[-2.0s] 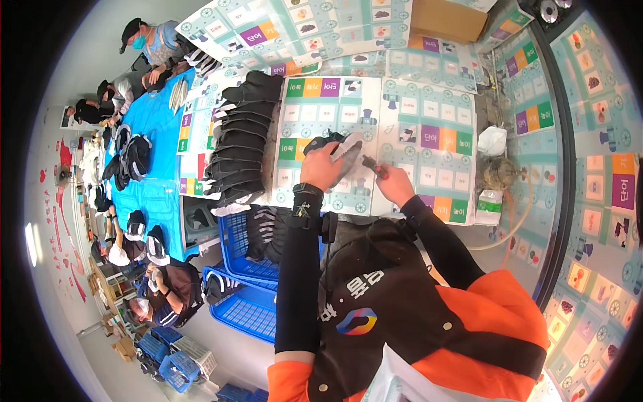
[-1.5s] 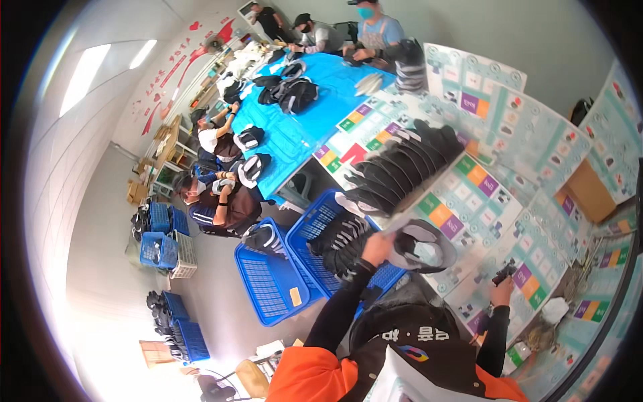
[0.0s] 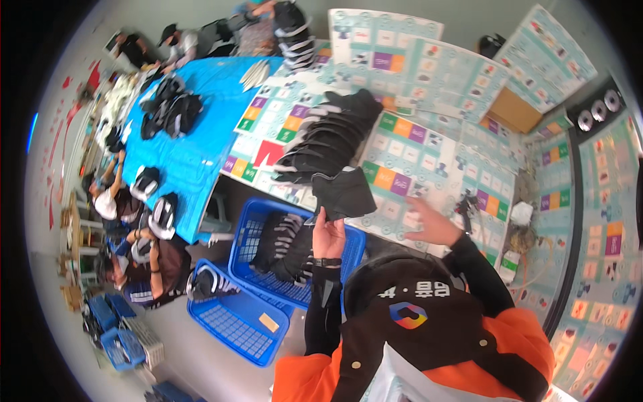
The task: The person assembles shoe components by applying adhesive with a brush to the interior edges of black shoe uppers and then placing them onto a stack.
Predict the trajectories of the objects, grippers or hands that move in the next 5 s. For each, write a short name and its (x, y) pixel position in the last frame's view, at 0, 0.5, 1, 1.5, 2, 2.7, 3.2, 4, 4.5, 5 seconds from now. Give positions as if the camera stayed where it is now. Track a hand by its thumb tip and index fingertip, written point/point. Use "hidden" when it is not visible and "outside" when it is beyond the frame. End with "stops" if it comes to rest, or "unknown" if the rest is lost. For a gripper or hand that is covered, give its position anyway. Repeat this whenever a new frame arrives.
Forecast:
adhesive spray gun with hose: (466, 206) (466, 206) (466, 206) (466, 206) (466, 206) (463, 205) (461, 205) (458, 209) (442, 208) (443, 201)
black shoe upper with grey lining: (344, 194) (414, 200) (418, 209) (424, 214) (428, 219) (420, 196) (426, 187) (432, 182) stops
left hand: (319, 210)/(327, 203) (403, 208)/(394, 183) (385, 203)/(386, 189) (384, 206)/(384, 200) (391, 197)/(398, 199) (399, 208)/(382, 193) (422, 184)/(417, 179) (424, 186)/(423, 175) stops
right hand: (407, 233)/(410, 198) (425, 197)/(431, 176) (430, 205)/(434, 184) (434, 210)/(436, 194) (442, 194)/(438, 190) (449, 179)/(448, 169) (452, 219)/(468, 202) (453, 218)/(447, 215) (437, 216)/(434, 216) (435, 211)/(432, 210)

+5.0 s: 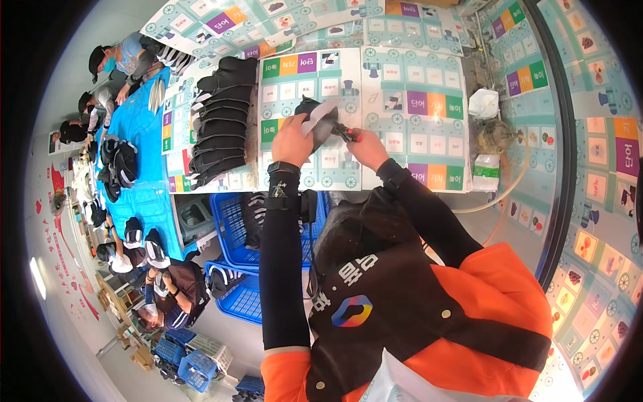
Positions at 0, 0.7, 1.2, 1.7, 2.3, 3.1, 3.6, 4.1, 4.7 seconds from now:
adhesive spray gun with hose: (344, 133) (345, 137) (348, 132) (331, 149) (390, 118) hidden hidden hidden hidden
black shoe upper with grey lining: (320, 122) (320, 123) (326, 118) (322, 116) (114, 152) (125, 174) stops
black shoe upper with grey lining: hidden hidden hidden hidden hidden hidden hidden (114, 260) (186, 202)
left hand: (309, 132)/(305, 115) (305, 126)/(302, 111) (315, 121)/(311, 108) (298, 129)/(292, 119) (138, 256)/(134, 262) (211, 340)/(207, 324) (218, 226)/(218, 222) (221, 183)/(212, 180) (232, 161)/(229, 161)
right hand: (348, 144)/(348, 142) (350, 148)/(350, 146) (357, 144)/(358, 141) (334, 162)/(333, 160) (391, 117)/(389, 109) (180, 267)/(223, 285) (156, 219)/(157, 181) (147, 327)/(125, 250) (241, 150)/(243, 145)

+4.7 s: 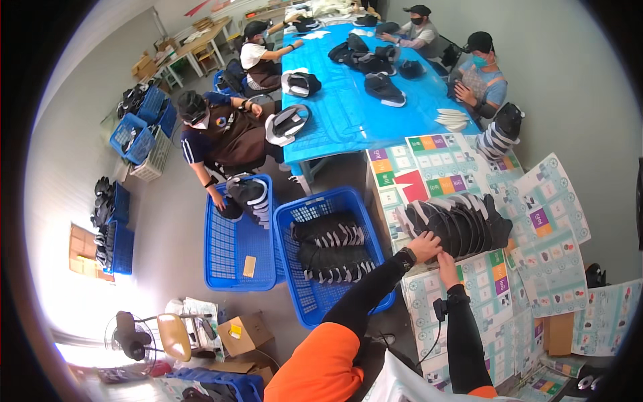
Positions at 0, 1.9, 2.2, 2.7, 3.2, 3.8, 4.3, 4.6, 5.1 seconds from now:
adhesive spray gun with hose: hidden (494, 373) (479, 362) (467, 353) (468, 354) hidden hidden hidden hidden
black shoe upper with grey lining: (420, 227) (486, 361) (482, 341) (486, 345) (470, 360) (423, 363) (411, 361) stops
left hand: (435, 252)/(435, 249) (448, 290)/(455, 282) (458, 324)/(453, 318) (470, 319)/(472, 313) (451, 327)/(452, 318) (405, 318)/(403, 314) (397, 318)/(395, 313) (401, 321)/(399, 316) (404, 323)/(400, 317)
right hand: (440, 255)/(439, 251) (475, 314)/(482, 298) (491, 336)/(495, 333) (453, 358)/(472, 357) (460, 360)/(473, 358) (450, 319)/(446, 314) (447, 334)/(446, 341) stops

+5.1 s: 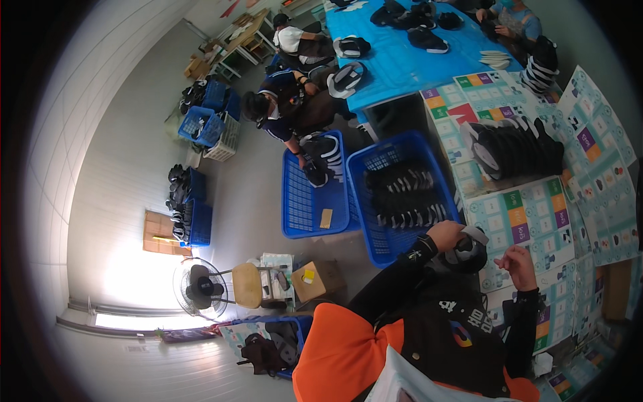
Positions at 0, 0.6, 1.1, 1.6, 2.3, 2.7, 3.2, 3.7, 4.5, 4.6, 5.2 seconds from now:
adhesive spray gun with hose: hidden hidden (532, 303) (534, 308) (525, 277) (517, 263) (523, 262) (514, 261) (526, 265) (528, 264) (536, 291)
black shoe upper with grey lining: (465, 249) (466, 249) (475, 241) (488, 254) (531, 243) (530, 242) (530, 242) (530, 242) (531, 243) (531, 243) (538, 240)
left hand: (463, 237)/(460, 233) (462, 239)/(463, 235) (468, 224)/(467, 221) (480, 236)/(478, 234) (534, 233)/(535, 229) (534, 233)/(537, 229) (530, 233)/(535, 229) (531, 232)/(535, 228) (535, 235)/(537, 230) (534, 235)/(536, 230) (519, 221)/(515, 218)
right hand: (509, 251)/(509, 257) (514, 257)/(512, 262) (516, 308)/(535, 309) (519, 311)/(538, 311) (515, 281)/(510, 280) (509, 271)/(504, 273) (514, 265)/(510, 268) (509, 270)/(504, 270) (517, 274)/(515, 273) (517, 274)/(516, 273) (516, 285)/(523, 281)

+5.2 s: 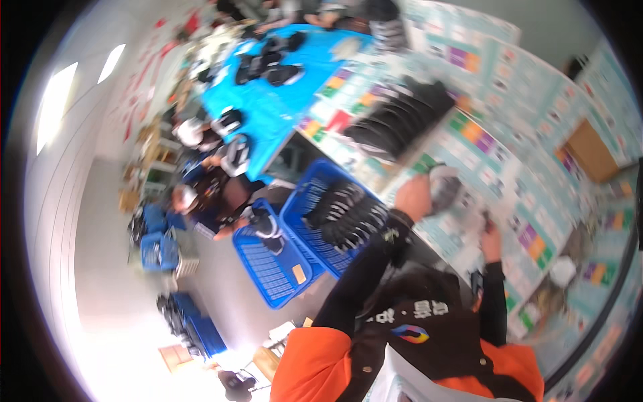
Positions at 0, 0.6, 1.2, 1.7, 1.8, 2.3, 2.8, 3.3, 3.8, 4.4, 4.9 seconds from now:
black shoe upper with grey lining: (442, 188) (204, 86) hidden hidden hidden hidden hidden hidden hidden hidden hidden
black shoe upper with grey lining: hidden (361, 149) (361, 149) (361, 149) (361, 149) (356, 159) (361, 175) (371, 203) (400, 191) (390, 221) (401, 204)
left hand: (409, 189)/(405, 189) (300, 161)/(302, 153) (341, 191)/(337, 180) (339, 168)/(330, 157) (338, 157)/(331, 145) (355, 153)/(356, 146) (354, 180)/(355, 174) (340, 201)/(336, 200) (377, 208)/(375, 187) (370, 196)/(373, 202) (364, 205)/(352, 175)
right hand: (465, 228)/(470, 219) (479, 205)/(481, 197) (434, 187)/(431, 178) (418, 213)/(419, 211) (423, 222)/(425, 220) (406, 206)/(406, 200) (381, 168)/(387, 166) (374, 194)/(376, 173) (413, 209)/(414, 198) (412, 208)/(410, 207) (442, 194)/(442, 178)

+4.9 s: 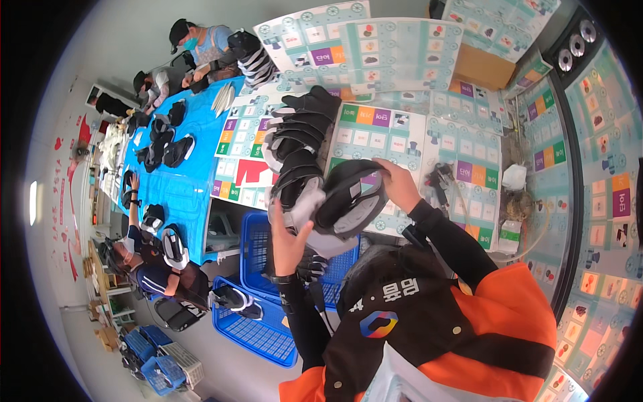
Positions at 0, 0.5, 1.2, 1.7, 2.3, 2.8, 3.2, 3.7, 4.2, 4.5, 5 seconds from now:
adhesive spray gun with hose: (438, 176) (441, 174) (410, 190) (410, 190) (407, 193) (409, 192) (416, 189) (410, 196) (442, 182) (430, 174) (428, 179)
black shoe upper with grey lining: (349, 204) (377, 178) (382, 180) (381, 182) (379, 184) (379, 182) (381, 182) (368, 181) (137, 137) hidden hidden
left hand: (314, 220)/(290, 199) (366, 179)/(357, 175) (389, 168)/(374, 171) (386, 173)/(371, 175) (382, 176)/(367, 177) (382, 173)/(369, 174) (384, 174)/(370, 173) (355, 192)/(347, 193) (189, 214)/(184, 216) (287, 206)/(274, 191) (284, 198)/(283, 193)
right hand: (379, 176)/(372, 162) (433, 194)/(441, 182) (411, 203)/(409, 197) (410, 200)/(408, 199) (410, 204)/(403, 197) (414, 201)/(409, 198) (418, 199)/(415, 197) (412, 210)/(407, 201) (443, 185)/(442, 176) (431, 188)/(429, 183) (351, 191)/(349, 170)

